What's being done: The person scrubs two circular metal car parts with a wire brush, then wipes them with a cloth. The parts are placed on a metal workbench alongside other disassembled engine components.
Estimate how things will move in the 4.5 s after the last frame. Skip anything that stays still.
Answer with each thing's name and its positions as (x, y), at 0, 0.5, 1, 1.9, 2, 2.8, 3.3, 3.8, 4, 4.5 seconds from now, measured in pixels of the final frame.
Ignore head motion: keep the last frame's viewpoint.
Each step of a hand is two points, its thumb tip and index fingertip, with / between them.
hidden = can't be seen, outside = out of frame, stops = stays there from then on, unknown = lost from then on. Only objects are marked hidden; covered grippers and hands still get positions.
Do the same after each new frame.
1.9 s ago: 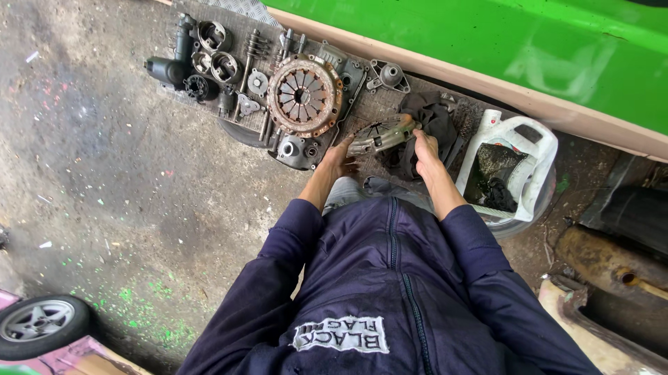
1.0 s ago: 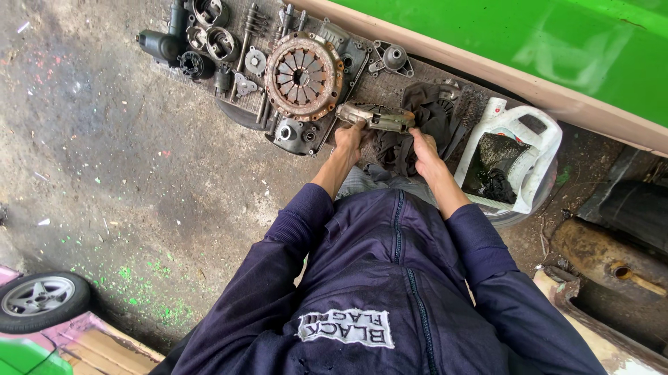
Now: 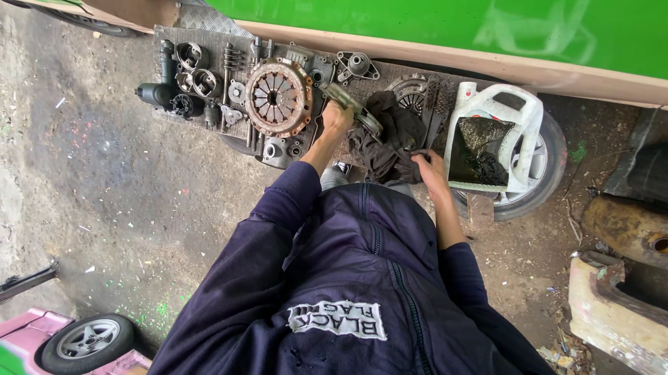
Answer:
olive-grey clutch pressure plate: (354, 108) (362, 104) (354, 110) (330, 111) (328, 107) (329, 107) (344, 105) (336, 107) (336, 107) (342, 103)
dark grey cloth: (388, 140) (447, 151) (415, 131) (271, 63) (252, 48) (262, 36) (310, 56) (329, 50) (303, 28) (309, 53)
left hand: (352, 108)/(349, 108) (358, 112)/(353, 107) (345, 112)/(339, 106) (320, 121)/(321, 115) (321, 118)/(319, 111) (323, 118)/(321, 110) (329, 128)/(329, 107) (320, 127)/(320, 118) (325, 127)/(323, 116) (333, 109)/(332, 104)
right hand: (417, 158)/(415, 155) (469, 136)/(469, 132) (433, 117)/(436, 96) (314, 91)/(313, 77) (313, 100)/(309, 85) (322, 94)/(317, 83) (342, 75)/(342, 74) (343, 73)/(346, 69) (331, 90)/(330, 79) (341, 119)/(343, 112)

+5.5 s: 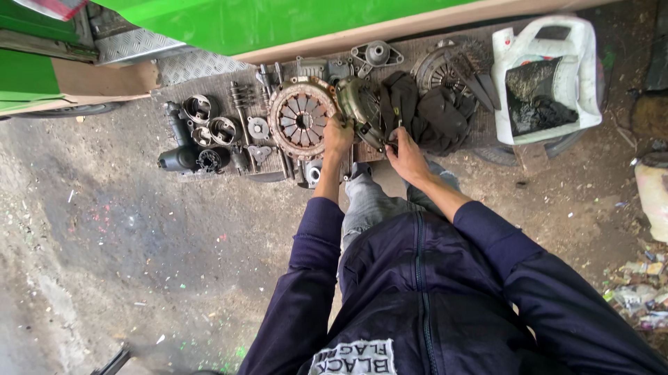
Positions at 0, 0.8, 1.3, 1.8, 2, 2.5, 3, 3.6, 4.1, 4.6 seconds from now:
olive-grey clutch pressure plate: (364, 112) (373, 113) (374, 115) (379, 106) (377, 112) (358, 120) (355, 114) (366, 117) stops
dark grey cloth: (424, 112) (431, 109) (437, 109) (436, 101) (437, 102) (432, 106) (428, 97) (435, 100) (440, 104) (440, 106)
left hand: (350, 116)/(344, 112) (352, 123)/(348, 120) (353, 128)/(347, 124) (373, 117)/(353, 124) (372, 124)/(353, 125) (364, 134)/(342, 129) (364, 134)/(343, 130) (362, 137)/(343, 132) (360, 142)/(341, 135) (359, 141)/(337, 132)
right hand: (389, 144)/(397, 133) (403, 136)/(407, 129) (401, 135)/(403, 131) (407, 136)/(410, 131) (410, 126)/(410, 121) (364, 111)/(363, 103) (366, 108)/(359, 100) (381, 119)/(380, 111) (379, 107)/(383, 102) (375, 119)/(375, 111)

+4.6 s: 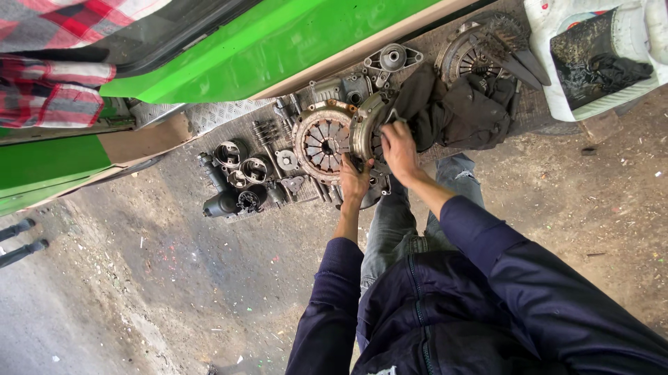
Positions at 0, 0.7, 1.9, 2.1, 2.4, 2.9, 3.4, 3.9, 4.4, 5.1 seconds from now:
right hand: (386, 136)/(385, 128) (374, 107)/(371, 99) (381, 106)/(378, 97) (377, 111)/(374, 102) (382, 108)/(379, 100) (382, 116)/(378, 107) (392, 121)/(394, 115) (396, 130)/(399, 126) (399, 100)/(401, 97) (405, 122)/(401, 115)

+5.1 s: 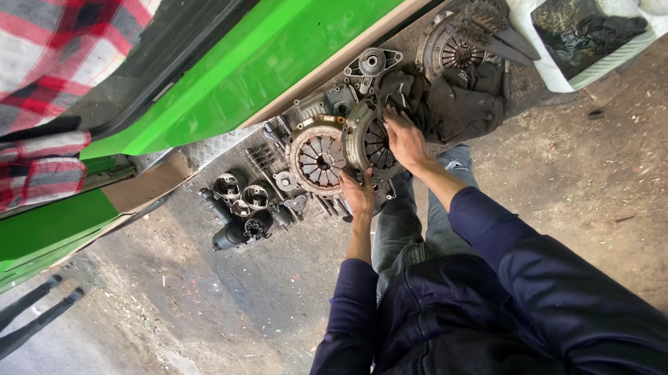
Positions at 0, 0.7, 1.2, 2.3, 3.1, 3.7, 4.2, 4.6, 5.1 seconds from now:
right hand: (396, 119)/(391, 113) (390, 118)/(389, 110) (392, 114)/(390, 108) (377, 137)/(373, 122) (385, 128)/(382, 117) (411, 156)/(408, 155) (378, 121)/(370, 97) (409, 127)/(407, 116) (392, 126)/(389, 107)

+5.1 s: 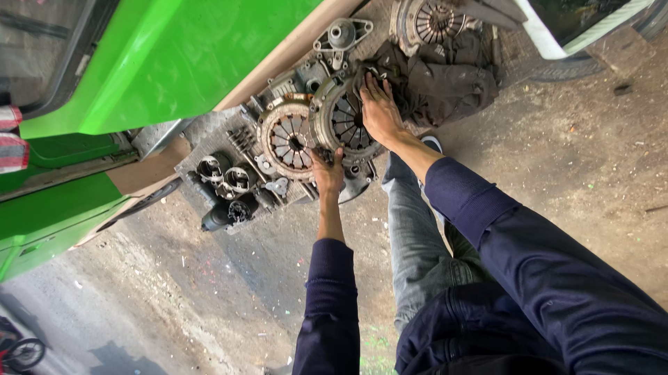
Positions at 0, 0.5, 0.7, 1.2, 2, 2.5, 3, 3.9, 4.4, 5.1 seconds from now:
olive-grey clutch pressure plate: (351, 118) (351, 115) (349, 120) (359, 119) (368, 99) (370, 95) (352, 117) (326, 142) (301, 169) (301, 161)
dark grey cloth: (433, 86) (429, 81) (422, 93) (440, 96) (429, 91) (433, 75) (432, 79) (403, 86) stops
left hand: (343, 149)/(321, 146) (342, 144)/(322, 145) (342, 139)/(327, 144) (349, 127)/(341, 145) (380, 100)/(355, 115) (368, 101)/(361, 116) (347, 130)/(342, 138) (319, 185)/(319, 179) (284, 213)/(282, 200) (280, 196)/(272, 195)
right hand: (369, 105)/(365, 83) (416, 127)/(417, 112) (432, 107)/(433, 94) (406, 133)/(403, 125) (410, 116)/(407, 113) (435, 82)/(429, 78) (405, 117)/(403, 115) (363, 106)/(360, 96) (312, 159)/(313, 135) (307, 148)/(325, 116)

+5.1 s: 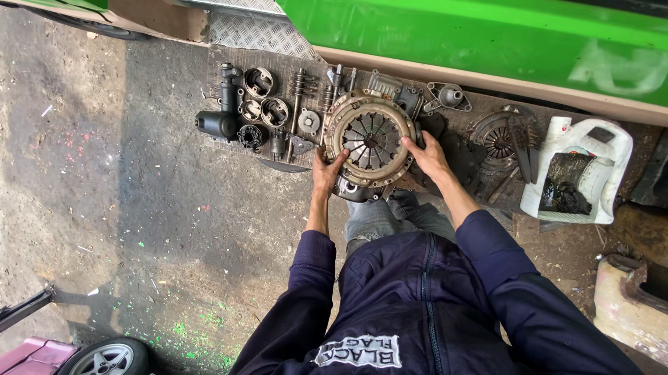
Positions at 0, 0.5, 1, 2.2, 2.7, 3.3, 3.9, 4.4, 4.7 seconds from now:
olive-grey clutch pressure plate: (369, 141) (362, 135) (365, 135) (358, 131) (361, 127) (375, 138) (391, 148) stops
dark grey cloth: (449, 151) (449, 151) (449, 151) (437, 152) (434, 145) (430, 147) (438, 159) (432, 154) (450, 157)
left hand: (348, 152)/(323, 145) (342, 149)/(318, 142) (342, 144)/(323, 144) (337, 139)/(318, 136) (342, 135)/(326, 132) (379, 165)/(371, 149) (449, 166)/(440, 149) (452, 194)/(452, 159) (466, 179)/(456, 150)
right hand: (403, 138)/(421, 129) (393, 137)/(415, 127) (398, 136)/(414, 129) (474, 142)/(479, 141) (460, 171)/(465, 169) (469, 160)/(473, 158) (457, 187)/(488, 172) (471, 175)/(480, 167) (496, 189)/(516, 169)

